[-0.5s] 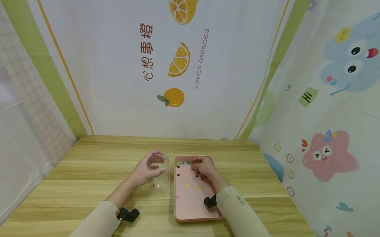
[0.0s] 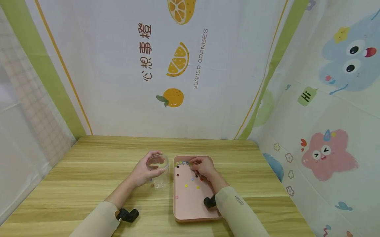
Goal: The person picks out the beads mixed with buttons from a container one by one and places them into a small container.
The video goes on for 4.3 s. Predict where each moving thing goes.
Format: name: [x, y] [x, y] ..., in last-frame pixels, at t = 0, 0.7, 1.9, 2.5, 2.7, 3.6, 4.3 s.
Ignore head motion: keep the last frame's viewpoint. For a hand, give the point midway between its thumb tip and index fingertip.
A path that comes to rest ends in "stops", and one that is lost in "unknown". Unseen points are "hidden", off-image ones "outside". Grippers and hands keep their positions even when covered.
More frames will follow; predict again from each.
pale yellow bead: [190, 163] [189, 164] [191, 161] [191, 157] [191, 155] [186, 148] [178, 144]
right hand: [187, 166] [187, 166] [187, 162] [188, 157] [188, 156] [183, 148] [175, 145]

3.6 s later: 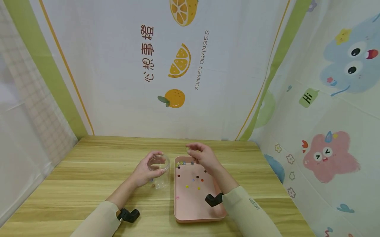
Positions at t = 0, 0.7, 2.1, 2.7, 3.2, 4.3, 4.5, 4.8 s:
pale yellow bead: [188, 149] [180, 144] [164, 150] [161, 154] hidden hidden hidden hidden
right hand: [184, 149] [176, 145] [160, 151] [157, 155] [157, 155] [175, 154] [178, 155] [183, 156]

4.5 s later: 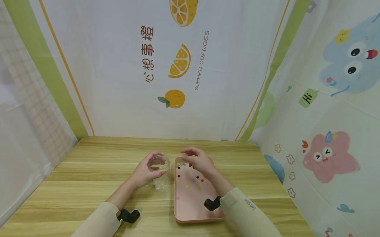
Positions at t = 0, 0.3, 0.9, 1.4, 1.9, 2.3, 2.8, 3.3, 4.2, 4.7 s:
right hand: [178, 156] [183, 156] [191, 156] [191, 157] [191, 159] [190, 161] [189, 164] stops

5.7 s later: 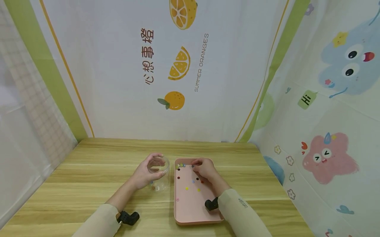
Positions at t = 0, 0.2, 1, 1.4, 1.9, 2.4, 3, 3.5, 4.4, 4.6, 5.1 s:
blue bead: [193, 166] [193, 165] [192, 159] [191, 157] [190, 156] [188, 154] [182, 151] [177, 149] [167, 151] [166, 152] [163, 154]
right hand: [190, 167] [190, 166] [189, 159] [187, 157] [186, 156] [185, 154] [178, 152] [173, 150] [163, 153] [162, 154] [159, 155]

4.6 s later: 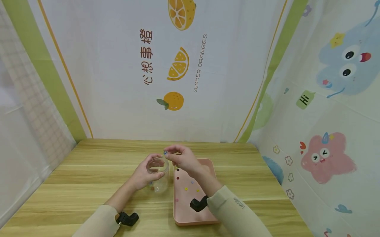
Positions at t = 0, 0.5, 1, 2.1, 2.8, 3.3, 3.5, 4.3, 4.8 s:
right hand: [161, 154] [158, 155] [155, 157] [170, 154] [183, 156] [186, 158] [187, 158] [185, 158] [181, 163]

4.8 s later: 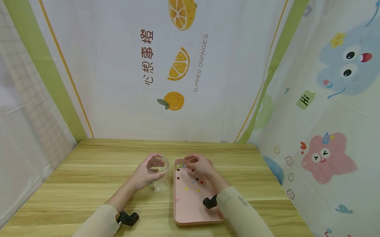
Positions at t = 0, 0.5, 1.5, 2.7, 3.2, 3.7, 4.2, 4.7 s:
light blue bead: [184, 166] [184, 166] [184, 166] [186, 167] [186, 166] [189, 164] [190, 162] [189, 160]

